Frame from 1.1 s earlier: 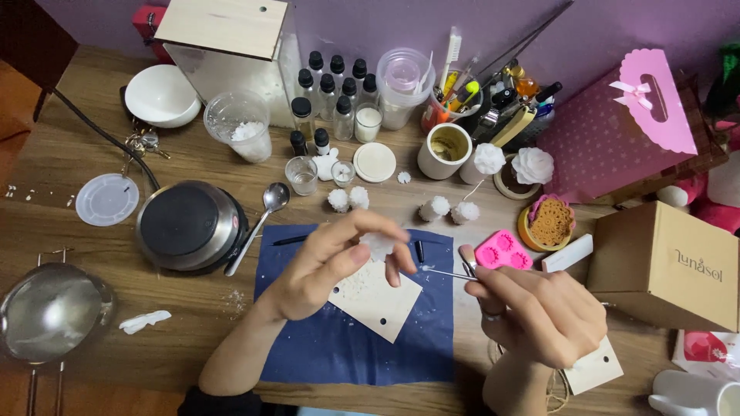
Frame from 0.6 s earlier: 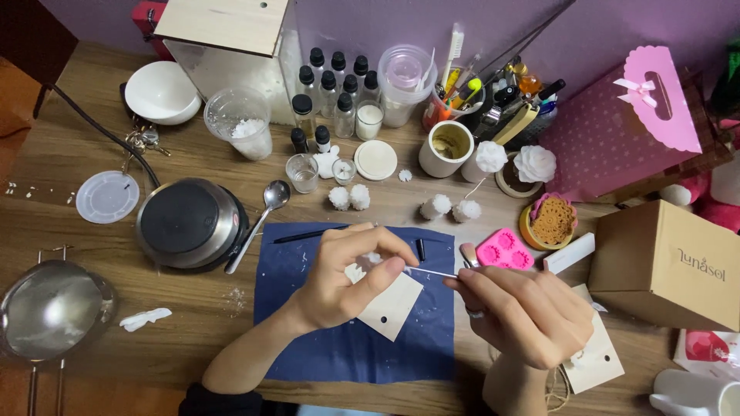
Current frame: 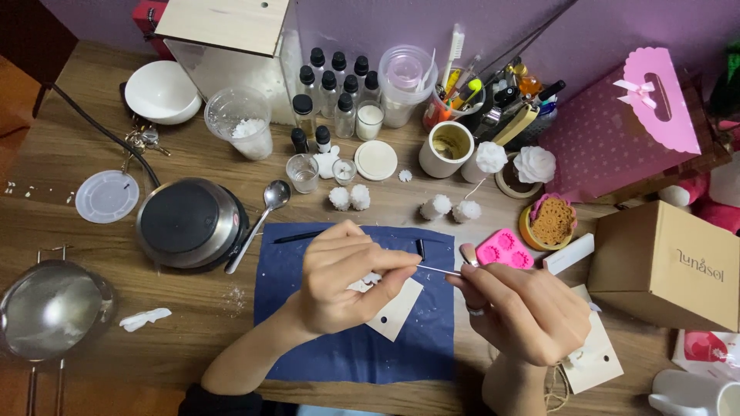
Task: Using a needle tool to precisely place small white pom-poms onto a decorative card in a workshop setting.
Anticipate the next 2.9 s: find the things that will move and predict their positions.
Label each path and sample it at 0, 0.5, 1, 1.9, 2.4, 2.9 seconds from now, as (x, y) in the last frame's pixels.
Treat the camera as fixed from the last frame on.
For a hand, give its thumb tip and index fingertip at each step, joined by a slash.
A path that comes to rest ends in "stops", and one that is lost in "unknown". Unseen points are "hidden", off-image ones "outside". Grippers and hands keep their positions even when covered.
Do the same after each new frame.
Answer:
small white flower-shaped pom-pom: (370, 276) (368, 276) (368, 276) (371, 275) (382, 248) (394, 247)
thin metal needle tool: (439, 270) (440, 270) (439, 277) (444, 285) (429, 268) (422, 261)
left hand: (414, 263)/(416, 262) (402, 267)/(409, 264) (413, 272)/(413, 271) (421, 276)/(403, 275) (395, 265)/(412, 239) (403, 261)/(420, 210)
right hand: (456, 277)/(467, 267) (465, 278)/(470, 266) (468, 282)/(464, 272) (463, 294)/(471, 275) (449, 274)/(456, 267) (453, 261)/(443, 261)

